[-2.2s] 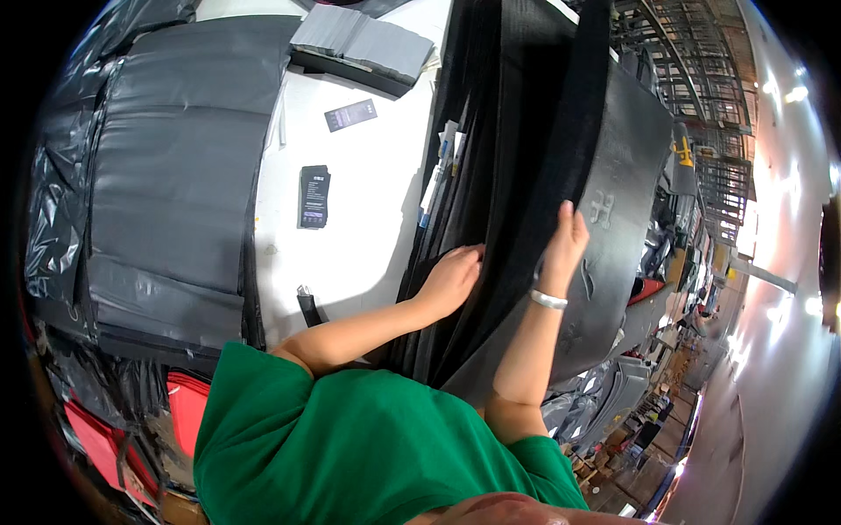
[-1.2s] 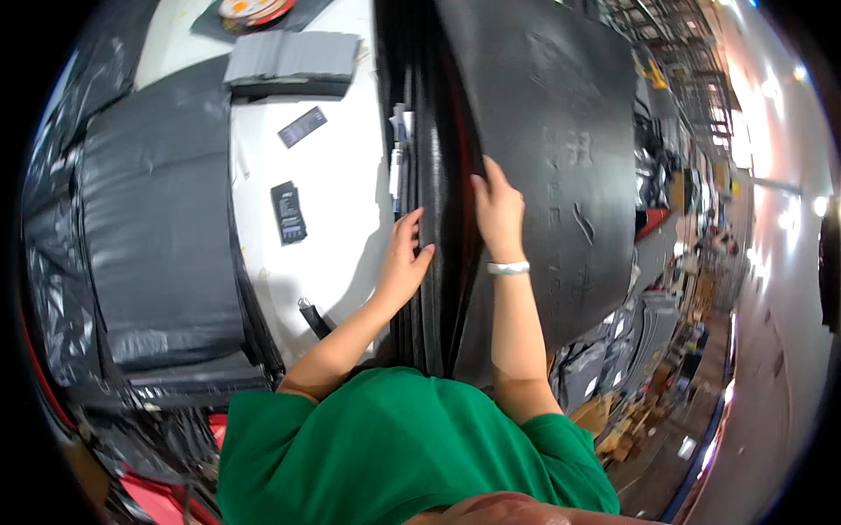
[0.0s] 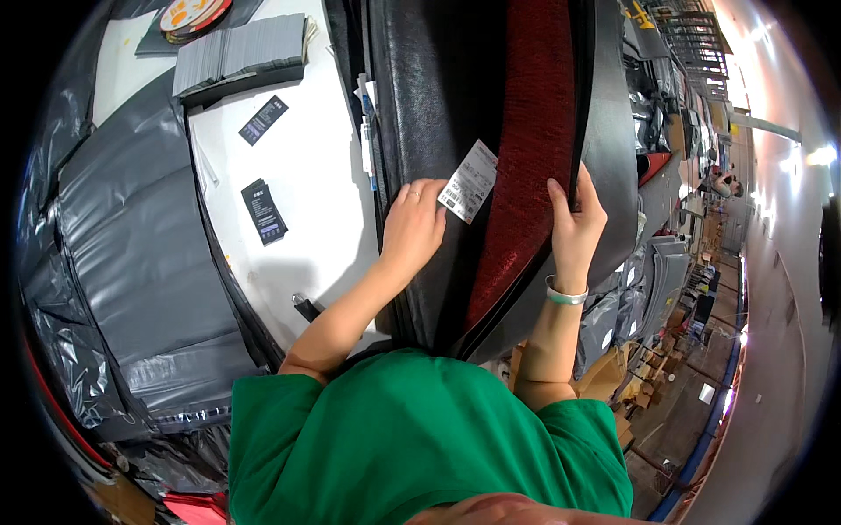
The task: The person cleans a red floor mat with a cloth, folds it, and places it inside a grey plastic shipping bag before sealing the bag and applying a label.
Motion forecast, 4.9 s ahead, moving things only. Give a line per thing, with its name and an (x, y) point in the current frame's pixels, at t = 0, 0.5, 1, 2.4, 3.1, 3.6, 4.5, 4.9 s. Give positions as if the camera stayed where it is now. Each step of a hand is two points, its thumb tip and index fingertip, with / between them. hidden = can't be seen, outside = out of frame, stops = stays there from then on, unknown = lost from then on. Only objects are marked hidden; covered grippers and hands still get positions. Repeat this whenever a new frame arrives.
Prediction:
red ribbed floor mat with yellow characters: (528, 151) (514, 162) hidden hidden hidden hidden hidden hidden
black rubber-backed mat with gold lettering: (605, 164) (592, 150) (537, 212) (599, 228) (547, 259) (527, 268) (526, 258) (524, 261)
left hand: (440, 209)/(440, 185) (446, 227)/(447, 206) (412, 312)/(409, 280) (447, 306)/(433, 310) (423, 285)/(418, 290) (411, 264)/(411, 270) (404, 230)/(404, 246) (407, 230)/(406, 246)
right hand: (555, 182)/(572, 155) (532, 176)/(545, 150) (431, 218)/(435, 186) (549, 319)/(552, 317) (443, 310)/(457, 298) (435, 292)/(445, 277) (428, 286)/(429, 277) (432, 288)/(431, 282)

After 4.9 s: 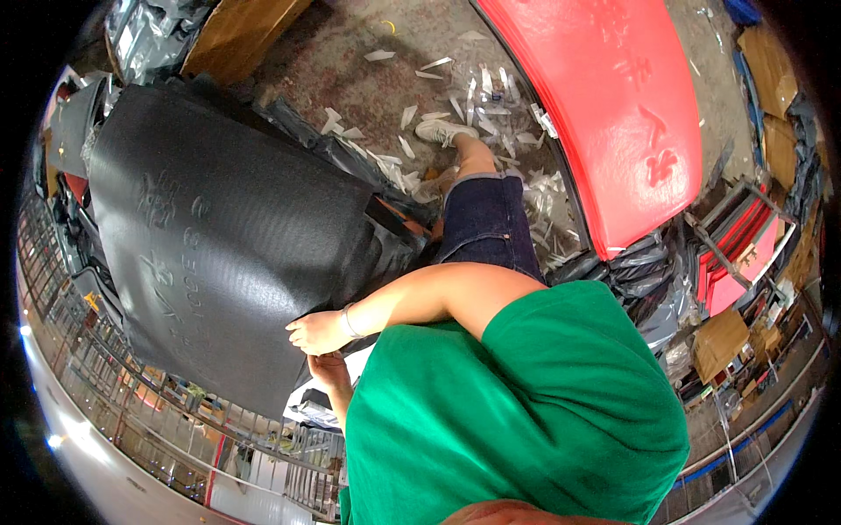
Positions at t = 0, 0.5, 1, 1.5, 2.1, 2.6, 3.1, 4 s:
black rubber-backed mat with gold lettering: (223, 243) (213, 288) (211, 358) (155, 419) (213, 442) (207, 376) (195, 391) (223, 397)
white shipping label: hidden hidden hidden hidden hidden hidden (254, 323) (290, 347)
left hand: (307, 352)/(313, 342) (323, 339)/(330, 339) (320, 311)/(332, 304) (315, 304)/(326, 298) (313, 305)/(325, 302) (352, 234)/(366, 220) (154, 273)/(163, 261) (297, 319)/(290, 325)
right hand: (312, 349)/(310, 344) (336, 305)/(316, 311) (279, 265)/(277, 264) unknown

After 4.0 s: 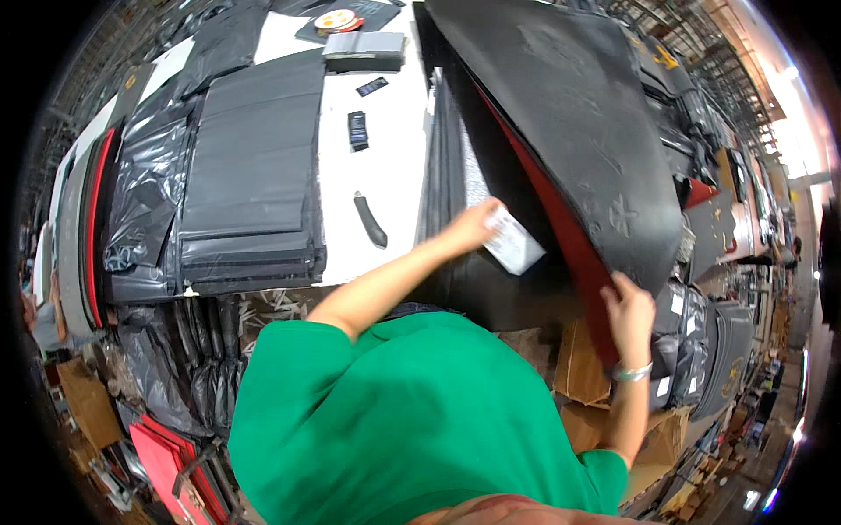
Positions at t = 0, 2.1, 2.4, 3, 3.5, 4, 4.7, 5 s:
black rubber-backed mat with gold lettering: (578, 138) (566, 188) (563, 181) (570, 184) (567, 198) (559, 188) (557, 186) (563, 208)
left hand: (494, 222)/(495, 203) (442, 100)/(447, 98) (544, 304)/(553, 282) (515, 306)/(519, 303) (517, 302)/(516, 299) (506, 300)/(513, 298) (501, 295)/(514, 295) (510, 281)/(533, 284)
right hand: (606, 291)/(611, 279) (516, 328)/(518, 311) (528, 334)/(530, 322) (566, 381)/(566, 392) (565, 396)/(554, 401) (559, 388)/(548, 381) (588, 350)/(575, 348) (626, 365)/(614, 359)

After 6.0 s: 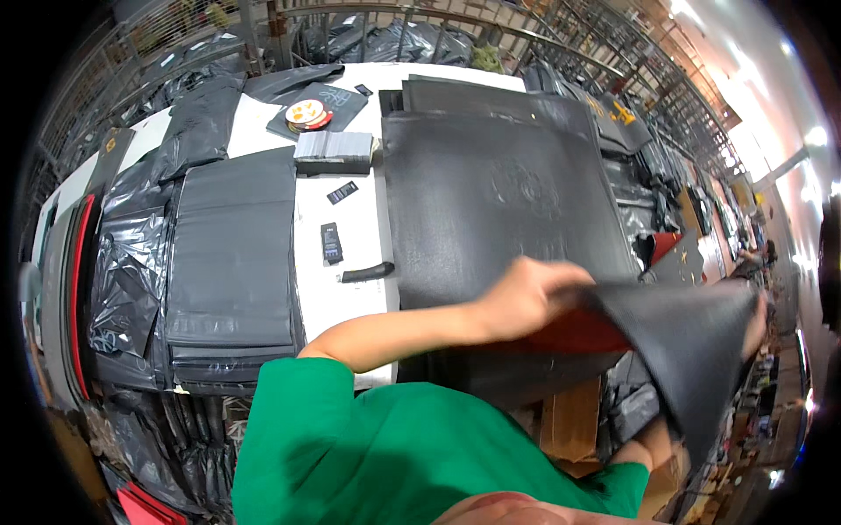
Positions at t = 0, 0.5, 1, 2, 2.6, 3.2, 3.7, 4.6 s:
red ribbed floor mat with yellow characters: (578, 331) (497, 212) (509, 218) (493, 248) (470, 205) (476, 211) (474, 213) (524, 266)
left hand: (560, 298)/(578, 281) (386, 179)/(379, 178) (534, 388)/(527, 380) (527, 245)/(517, 223) (520, 265)/(516, 244) (444, 321)/(452, 338) (375, 196)/(375, 209) (461, 246)/(459, 257)
right hand: (737, 273)/(723, 265) (553, 254)/(556, 241) (544, 251)/(547, 240) (608, 262)/(596, 267) (545, 247)/(545, 225) (507, 299)/(492, 275) (542, 201)/(536, 204) (581, 240)/(588, 236)

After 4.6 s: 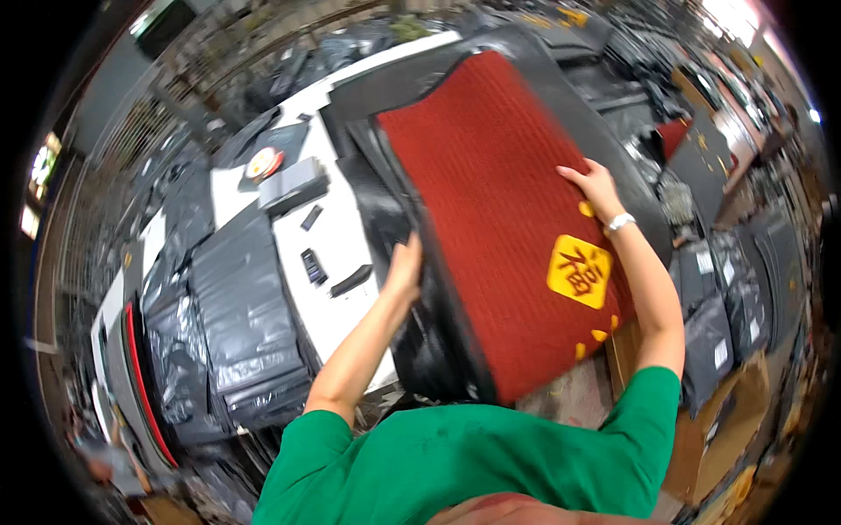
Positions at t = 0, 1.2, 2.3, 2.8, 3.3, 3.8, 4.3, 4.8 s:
red ribbed floor mat with yellow characters: (506, 223) (305, 379) (333, 363) (353, 383) (361, 382) (342, 375) (332, 382) (335, 371)
grey plastic shipping bag with logo: (175, 348) (175, 376) (167, 374) (189, 347) (184, 355) (209, 389) (213, 391) (217, 374)
left hand: (423, 226)/(433, 237) (221, 379)/(213, 376) (197, 367)/(179, 354) (197, 356)/(196, 346) (195, 370)/(196, 363) (273, 402)/(254, 389) (264, 398)/(260, 393) (278, 379)/(269, 362)
right hand: (565, 172)/(578, 164) (334, 416)/(343, 401) (375, 408)/(385, 391) (395, 434)/(405, 421) (406, 433)/(415, 420) (385, 419)/(393, 404) (368, 396)/(372, 381) (376, 400)/(383, 384)

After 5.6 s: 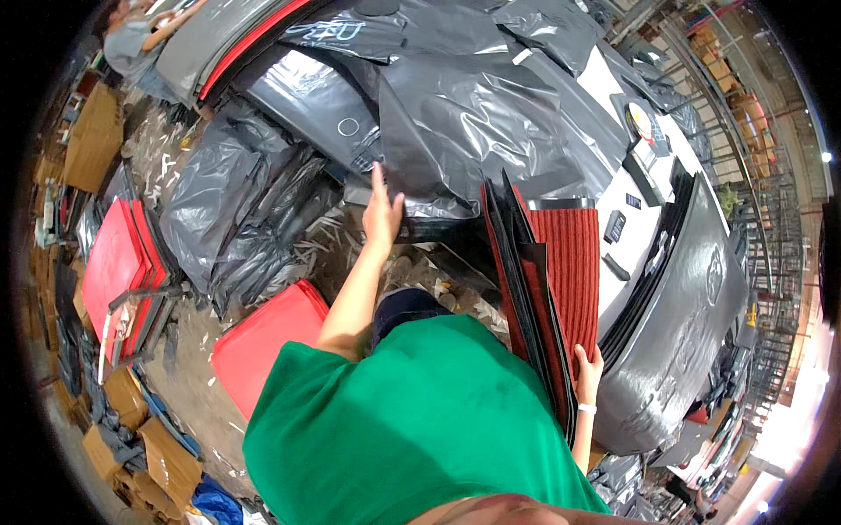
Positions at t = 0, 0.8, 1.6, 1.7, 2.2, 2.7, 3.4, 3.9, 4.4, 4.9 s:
red ribbed floor mat with yellow characters: (549, 289) (507, 289) (544, 319) (544, 324) (561, 282) (511, 164) (471, 193) (533, 48) (568, 2) outside
grey plastic shipping bag with logo: (467, 138) (464, 118) (436, 155) (486, 142) (472, 132) (503, 45) (482, 77) (484, 53) outside outside
left hand: (403, 201)/(382, 164) (441, 174)/(439, 171) (448, 323)/(466, 314) (420, 284)/(428, 253) (465, 236)/(480, 240) (421, 144)/(443, 152) (361, 144)/(368, 145) outside unknown
right hand: (580, 345)/(582, 338) (557, 320)/(563, 311) (557, 277)/(560, 276) (569, 285)/(571, 284) (595, 222)/(608, 226) (581, 99)/(596, 121) (558, 160)/(558, 156) (696, 120)/(684, 111) unknown

